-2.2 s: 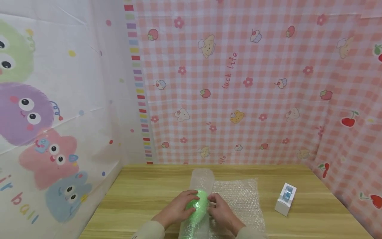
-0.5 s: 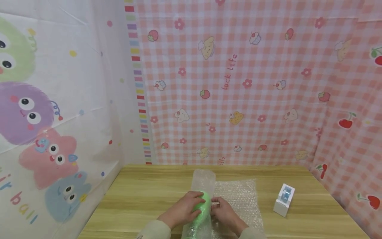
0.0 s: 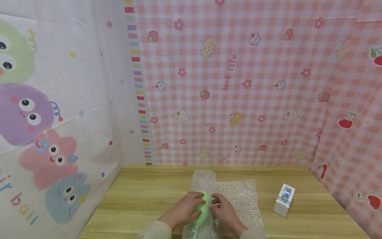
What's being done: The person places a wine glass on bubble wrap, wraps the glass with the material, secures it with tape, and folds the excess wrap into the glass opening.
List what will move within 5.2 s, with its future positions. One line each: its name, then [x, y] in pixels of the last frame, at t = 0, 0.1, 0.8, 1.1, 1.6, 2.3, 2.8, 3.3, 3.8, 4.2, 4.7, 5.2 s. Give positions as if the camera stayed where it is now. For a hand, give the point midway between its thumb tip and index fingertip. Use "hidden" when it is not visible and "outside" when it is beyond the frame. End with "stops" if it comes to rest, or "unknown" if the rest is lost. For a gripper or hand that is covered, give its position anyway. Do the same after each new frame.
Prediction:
green wine glass: [202, 214] [202, 214] [203, 214] [204, 214] [204, 214] [204, 213] [205, 214] [206, 214] stops
left hand: [202, 203] [203, 203] [203, 204] [204, 204] [205, 204] [203, 203] [204, 203] [207, 203] stops
right hand: [209, 197] [209, 196] [209, 202] [210, 202] [210, 201] [209, 203] [209, 203] [212, 204] [212, 204] [213, 204] stops

